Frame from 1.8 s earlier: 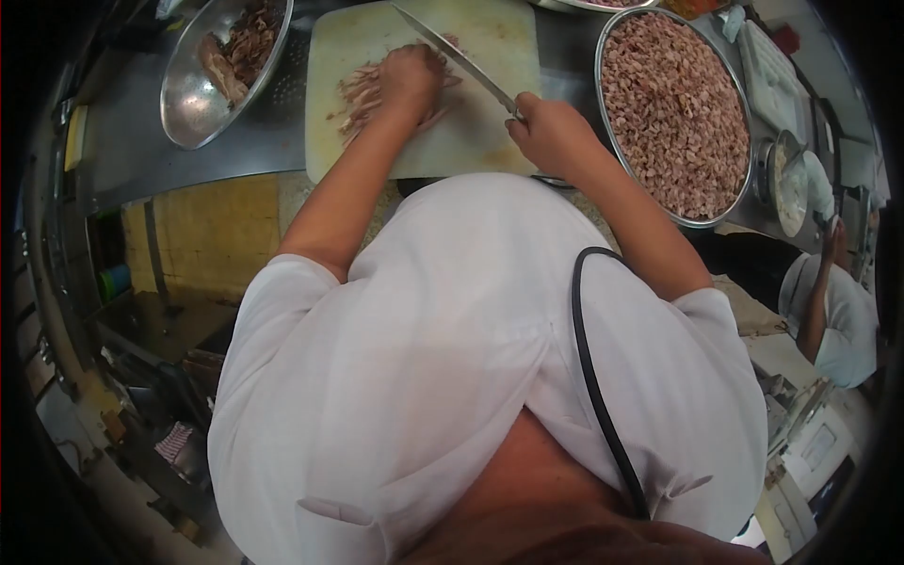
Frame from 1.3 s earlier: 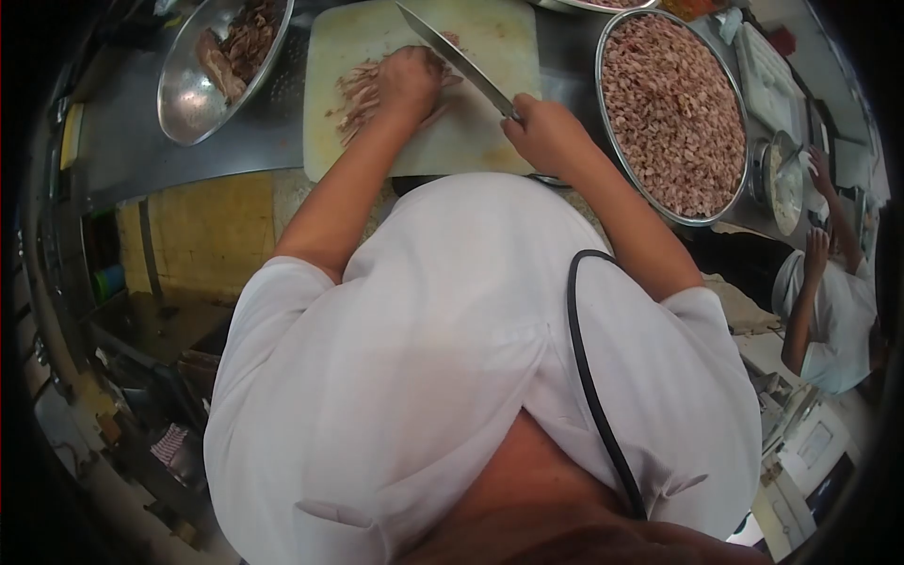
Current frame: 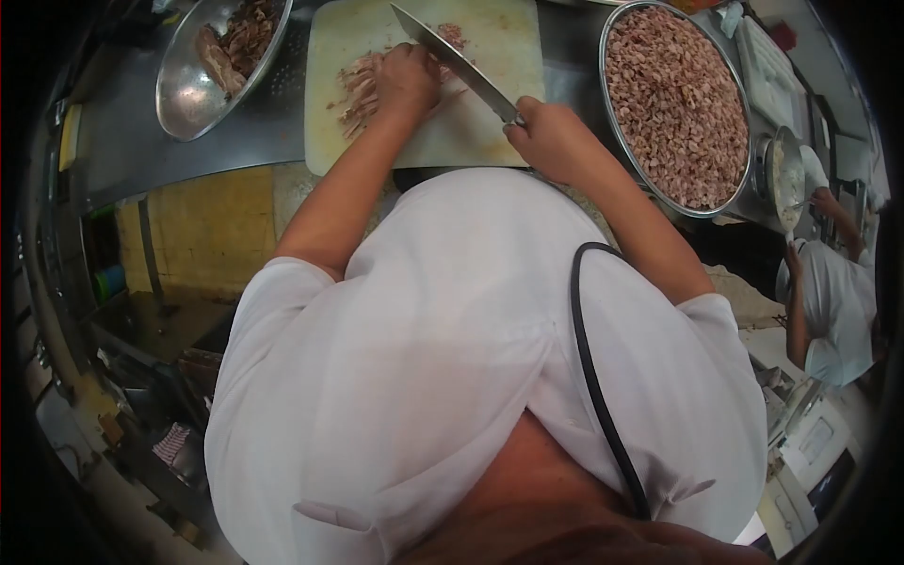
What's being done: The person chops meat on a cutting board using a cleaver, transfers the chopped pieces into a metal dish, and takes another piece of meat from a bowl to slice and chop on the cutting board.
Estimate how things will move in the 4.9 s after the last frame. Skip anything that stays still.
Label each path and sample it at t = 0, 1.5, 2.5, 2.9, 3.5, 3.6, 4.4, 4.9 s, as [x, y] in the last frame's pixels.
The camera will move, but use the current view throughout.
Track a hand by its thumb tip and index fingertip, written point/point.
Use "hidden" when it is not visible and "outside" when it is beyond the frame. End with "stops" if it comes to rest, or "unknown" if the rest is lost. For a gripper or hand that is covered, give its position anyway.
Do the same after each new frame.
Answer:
steel cleaver: [458, 64] [439, 46] [454, 69] [440, 51] [430, 52] [450, 62] [453, 57] [443, 71]
left hand: [432, 61]/[425, 55] [421, 60]/[410, 56] [419, 60]/[409, 61] [414, 62]/[404, 62] [414, 63]/[403, 63] [415, 65]/[402, 65] [427, 85]/[390, 48] [429, 108]/[381, 54]
right hand: [510, 128]/[521, 124] [482, 96]/[490, 91] [512, 129]/[518, 119] [491, 105]/[501, 97] [479, 102]/[489, 94] [501, 120]/[512, 111] [502, 109]/[507, 97] [504, 129]/[498, 118]

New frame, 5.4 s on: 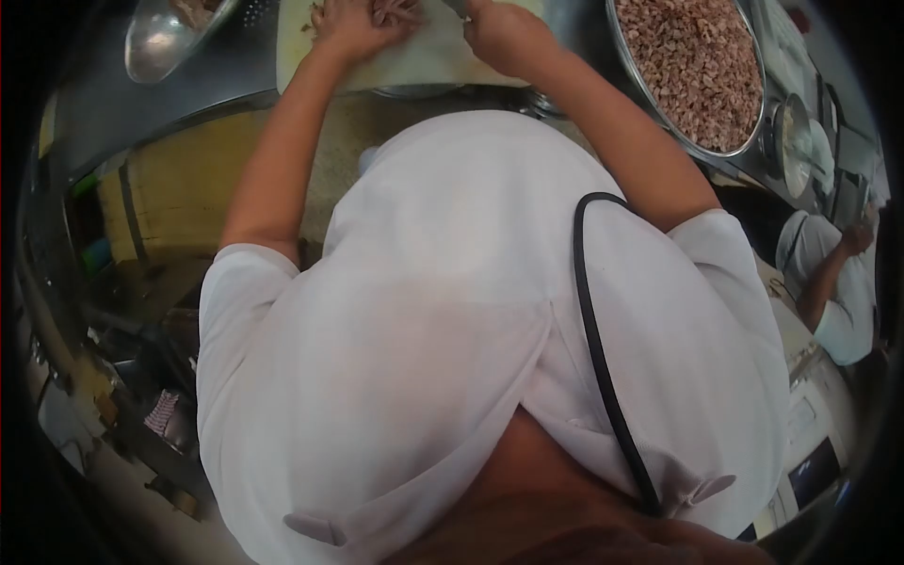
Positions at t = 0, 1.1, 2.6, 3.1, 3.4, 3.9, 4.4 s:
steel cleaver: [456, 6] hidden outside outside outside outside outside
bunch of meat strips: [376, 13] [348, 28] [357, 12] stops
left hand: [405, 28]/outside [396, 8]/outside outside outside outside stops
right hand: [477, 22]/[477, 14] outside [489, 56]/[502, 46] [445, 16]/[455, 8] [474, 22]/[482, 16] [434, 14]/[445, 6] [489, 37]/[498, 30]

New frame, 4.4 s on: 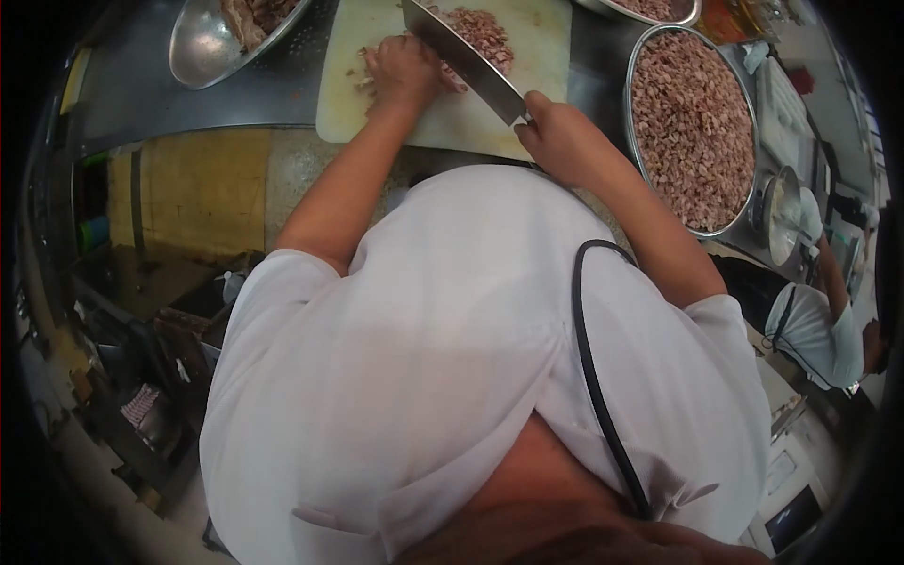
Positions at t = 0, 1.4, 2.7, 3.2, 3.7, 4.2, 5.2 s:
steel cleaver: [468, 62] [471, 52] [466, 54] [444, 53] [455, 54] [416, 35] [448, 55]
left hand: [426, 47]/[415, 44] [453, 73]/[427, 60] [411, 47]/[401, 44] [419, 47]/[408, 51] [417, 50]/[407, 51] stops
right hand: [520, 124]/[528, 116] [514, 102]/[516, 96] [510, 112]/[515, 102] [488, 112]/[492, 102] [500, 107]/[509, 100] [452, 82]/[459, 73] [493, 112]/[503, 103]

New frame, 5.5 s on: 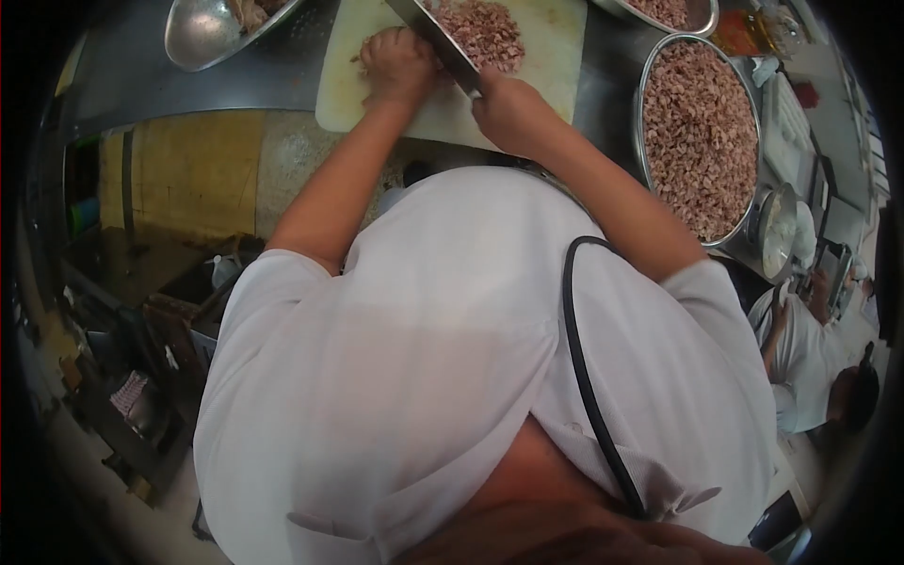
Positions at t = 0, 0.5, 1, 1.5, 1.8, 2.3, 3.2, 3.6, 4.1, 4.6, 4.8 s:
steel cleaver: [439, 42] [458, 56] [436, 34] [418, 29] [452, 42] [412, 27] [420, 44] [446, 48] [403, 33] [488, 45] [490, 46]
bunch of meat strips: [401, 68] [404, 67] [404, 72] [400, 69] [408, 74] [405, 74] [402, 76] [406, 78] [403, 76] [409, 76] [419, 70]
left hand: [425, 43]/[415, 44] [419, 41]/[411, 42] [415, 40]/[408, 43] [416, 41]/[409, 43] [413, 42]/[406, 42] [412, 39]/[405, 42] [407, 46]/[397, 48] [402, 47]/[393, 49] [399, 41]/[390, 44] [439, 78]/[399, 47] [450, 88]/[413, 40]
right hand: [479, 99]/[488, 90] [513, 123]/[521, 112] [473, 90]/[486, 82] [457, 84]/[467, 77] [491, 102]/[502, 95] [450, 82]/[459, 73] [469, 104]/[478, 95] [497, 111]/[506, 101] [453, 77]/[460, 65] [529, 103]/[539, 97] [532, 102]/[542, 96]

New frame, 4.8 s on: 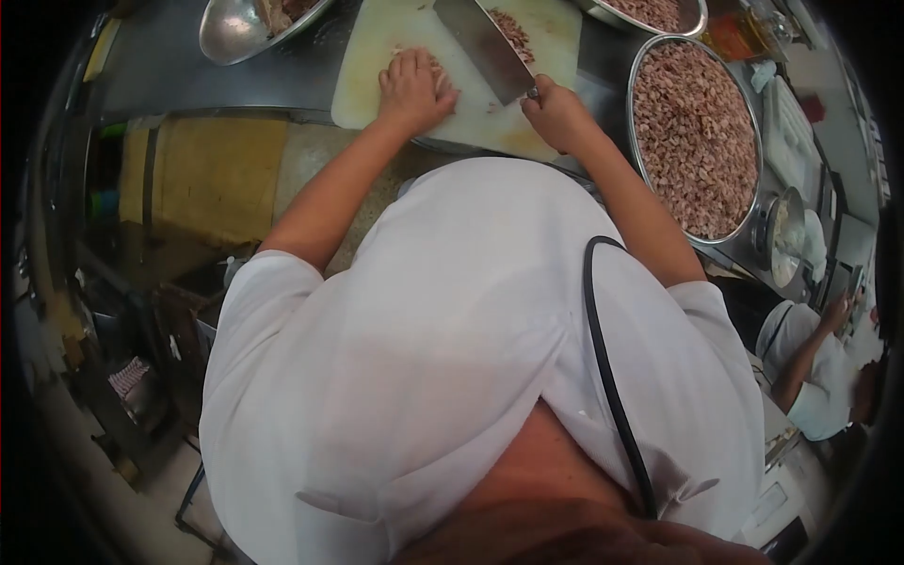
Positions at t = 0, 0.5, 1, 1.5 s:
steel cleaver: [487, 49] [480, 59] [468, 61] [433, 43]
left hand: [454, 92]/[421, 48] [449, 103]/[415, 49] [430, 67]/[419, 59] [433, 66]/[426, 56]
right hand: [526, 99]/[537, 95] [525, 119]/[536, 111] [521, 127]/[531, 119] [470, 97]/[479, 90]

